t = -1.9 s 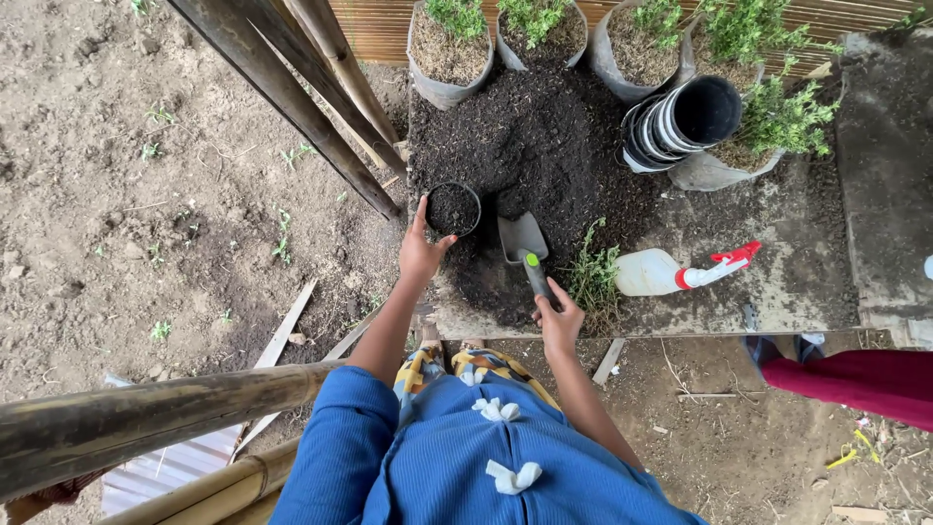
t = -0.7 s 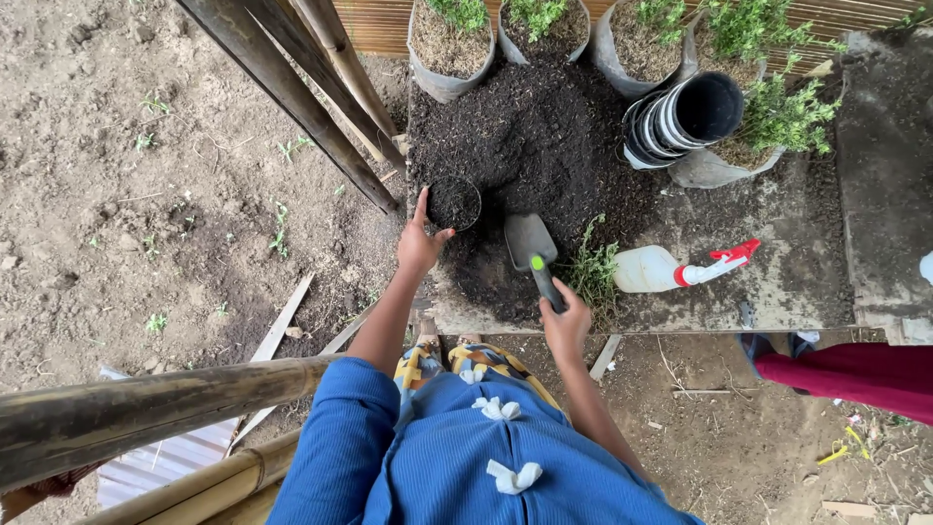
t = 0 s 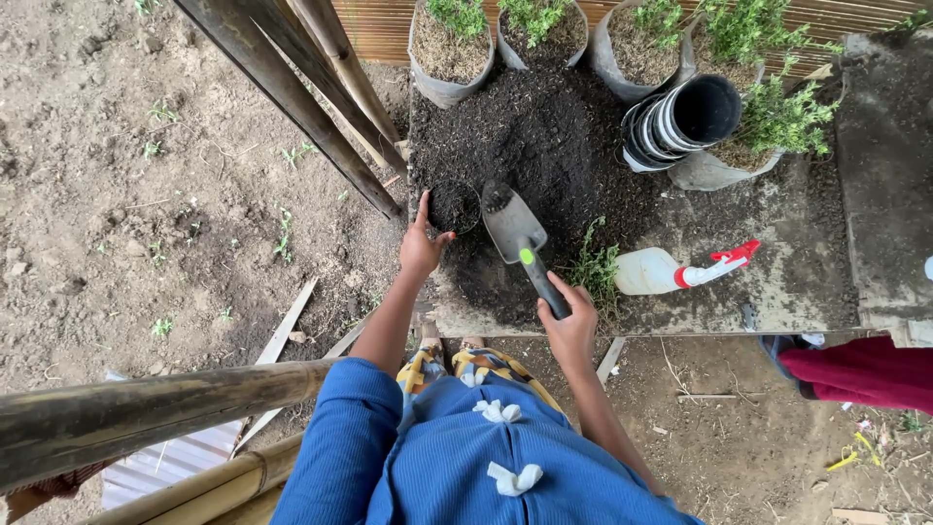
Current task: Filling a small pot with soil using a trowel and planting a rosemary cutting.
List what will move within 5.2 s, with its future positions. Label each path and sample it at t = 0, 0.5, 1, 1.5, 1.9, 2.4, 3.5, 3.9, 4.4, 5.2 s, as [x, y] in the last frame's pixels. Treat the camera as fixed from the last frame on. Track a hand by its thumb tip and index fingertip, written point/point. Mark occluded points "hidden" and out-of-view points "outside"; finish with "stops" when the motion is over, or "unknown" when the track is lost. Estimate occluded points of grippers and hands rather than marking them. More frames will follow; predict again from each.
garden trowel: [525, 251] [515, 246] [511, 236] [484, 242] [477, 244] [497, 235] [494, 238] [482, 232] [486, 246] [517, 247]
left hand: [458, 234]/[427, 192] [456, 237]/[415, 200] [431, 232]/[417, 213] [428, 255]/[410, 235] [430, 247]/[416, 229] [438, 226]/[423, 209] [410, 257]/[420, 258] [412, 258]/[412, 246] [421, 241]/[411, 226] [428, 218]/[423, 197]
right hand: [540, 304]/[547, 279] [534, 298]/[538, 270] [527, 295]/[536, 268] [504, 291]/[506, 269] [502, 288]/[502, 266] [517, 286]/[521, 262] [513, 283]/[517, 260] [500, 281]/[502, 259] [509, 293]/[510, 272] [512, 299]/[526, 275]

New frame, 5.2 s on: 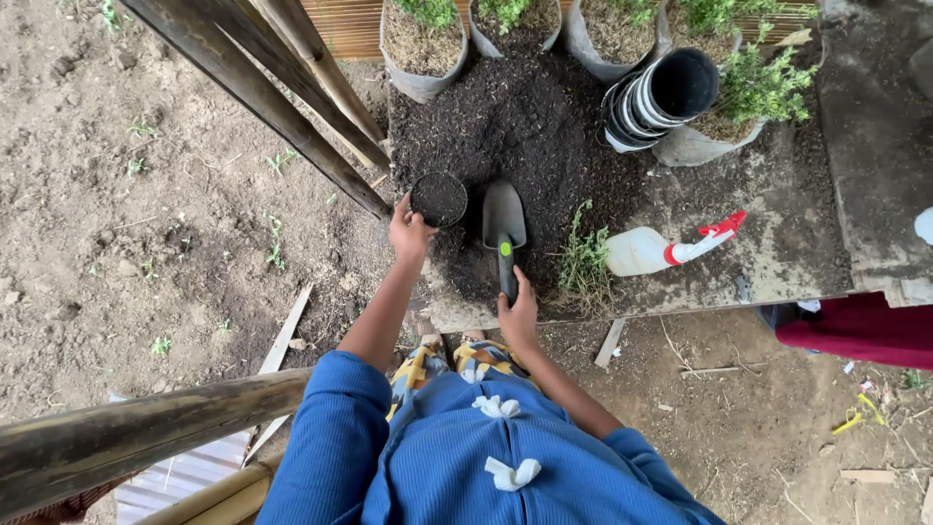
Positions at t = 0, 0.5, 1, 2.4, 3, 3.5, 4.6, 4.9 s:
small black pot: [439, 200] [437, 224] stops
rosemary cutting: hidden hidden [591, 263] [646, 235] [638, 221] [692, 203] [453, 211] [453, 215]
left hand: [414, 216]/[407, 196] [413, 244]/[404, 219] [424, 252]/[399, 236] [515, 298]/[518, 292] [590, 274]/[587, 269] [558, 272]/[566, 265] [410, 284]/[415, 265] [416, 280]/[421, 262]
right hand: [504, 292]/[516, 267] [576, 275]/[582, 266] [577, 278]/[577, 283] [616, 248]/[615, 247] [618, 236]/[613, 239] [650, 217]/[645, 215] [442, 224]/[452, 231] [442, 225]/[446, 226]

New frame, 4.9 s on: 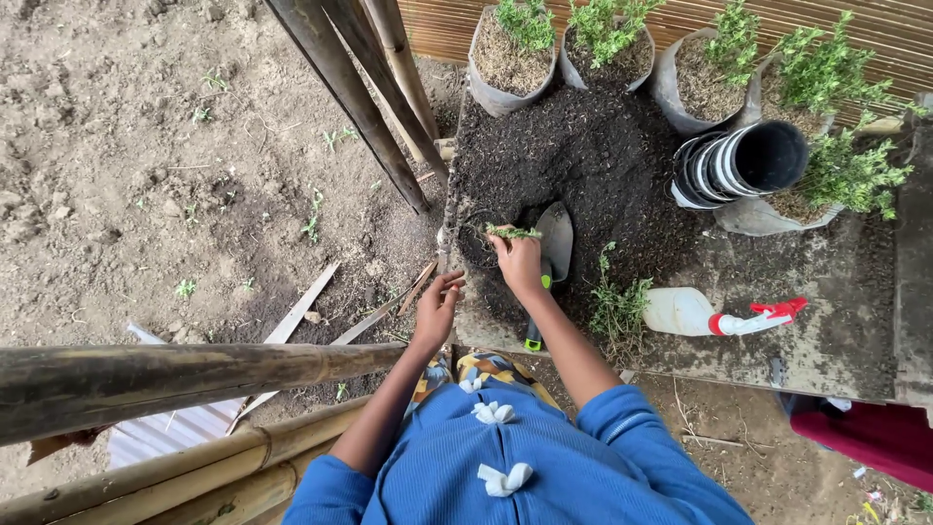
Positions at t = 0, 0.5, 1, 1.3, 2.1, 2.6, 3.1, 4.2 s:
rosemary cutting: [504, 230] [501, 233] [493, 246] [491, 248] [488, 251] [487, 242] [487, 244] [491, 229]
left hand: [455, 287]/[463, 270] [461, 281]/[470, 266] [474, 259]/[479, 239] [484, 249]/[483, 238] [478, 253]/[484, 249] [477, 247]/[482, 242] [477, 251]/[478, 243] [487, 240]/[485, 235]
right hand: [492, 239]/[494, 240] [492, 232]/[493, 233] [503, 246]/[495, 241] [500, 252]/[498, 245] [514, 237]/[501, 233] [488, 218]/[489, 217] [490, 220]/[477, 210] [518, 251]/[521, 225]

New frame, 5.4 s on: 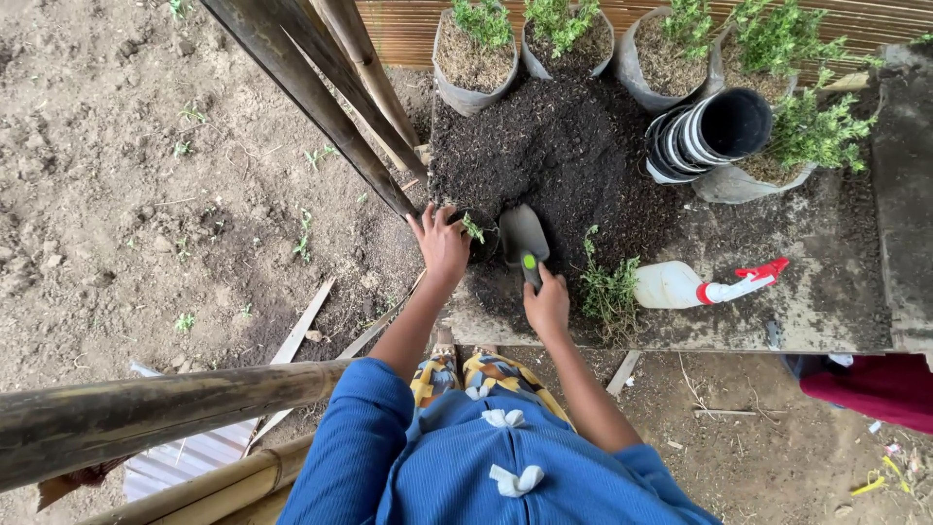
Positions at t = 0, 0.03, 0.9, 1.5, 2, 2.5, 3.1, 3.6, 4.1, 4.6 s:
garden trowel: [528, 258] [527, 254] [533, 275] [524, 280] [510, 283] [533, 288] [542, 274] [545, 260] stops
left hand: [468, 240]/[465, 233] [469, 240]/[465, 232] [472, 237]/[463, 231] [454, 242]/[454, 228] [451, 239]/[456, 223] [457, 239]/[459, 222] [459, 279]/[443, 243] [470, 277]/[453, 231] [463, 284]/[458, 236] [451, 287]/[452, 241]
right hand: [527, 287]/[540, 269] [527, 284]/[540, 266] [541, 313]/[548, 284] [535, 323]/[534, 289] [523, 325]/[522, 292] [546, 328]/[548, 297] [548, 316]/[552, 284] [495, 267]/[488, 232] [465, 265]/[467, 226] [467, 255]/[462, 220]

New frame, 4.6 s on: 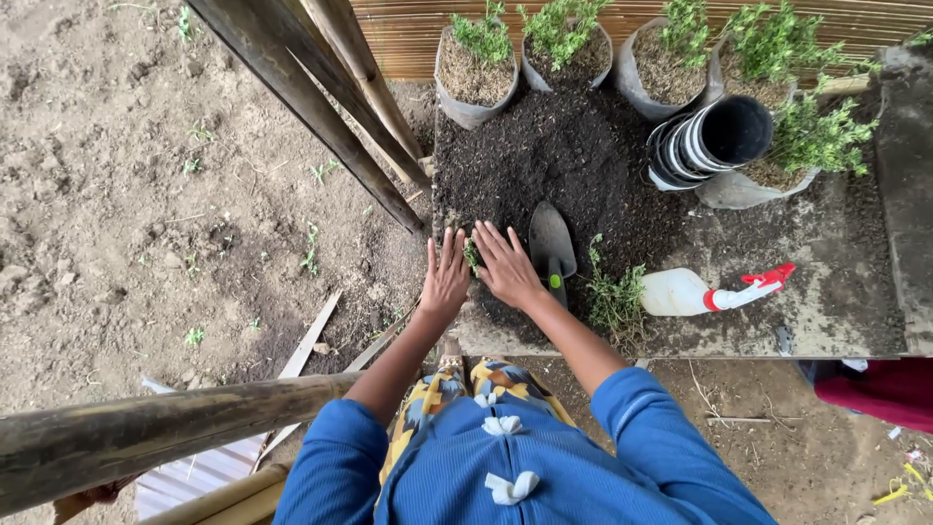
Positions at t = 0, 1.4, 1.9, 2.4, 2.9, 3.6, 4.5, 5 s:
white spray bottle with red nozzle: [701, 295] [701, 295] [701, 295] [701, 295] [701, 295] [698, 294] [557, 380] [555, 376]
left hand: [461, 297]/[461, 252] [453, 282]/[464, 258] [459, 292]/[457, 266] [470, 300]/[469, 255] [476, 301]/[466, 271] [472, 305]/[466, 270] [455, 316]/[449, 282] [459, 329]/[455, 296]
right hand: [476, 266]/[471, 231] [481, 282]/[481, 246] [473, 274]/[472, 235] [475, 269]/[472, 232] [562, 291]/[554, 284] [716, 284]/[752, 286] [527, 348]/[543, 351] [529, 350]/[541, 337]

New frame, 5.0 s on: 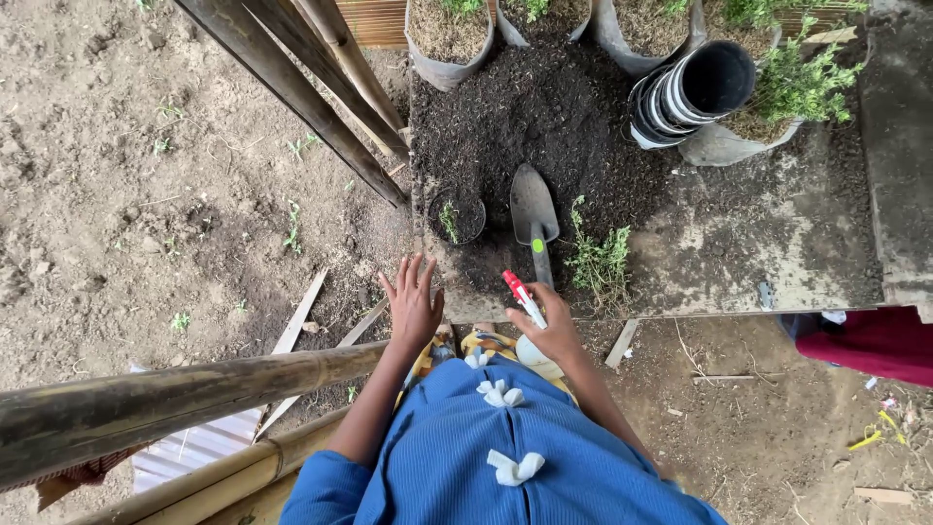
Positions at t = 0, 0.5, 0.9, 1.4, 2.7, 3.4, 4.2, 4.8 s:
left hand: [441, 296]/[435, 263] [442, 297]/[436, 267] [442, 298]/[437, 268] [442, 302]/[435, 272] [443, 302]/[437, 273] [448, 259]/[422, 229] [445, 266]/[423, 240] [445, 287]/[426, 260]

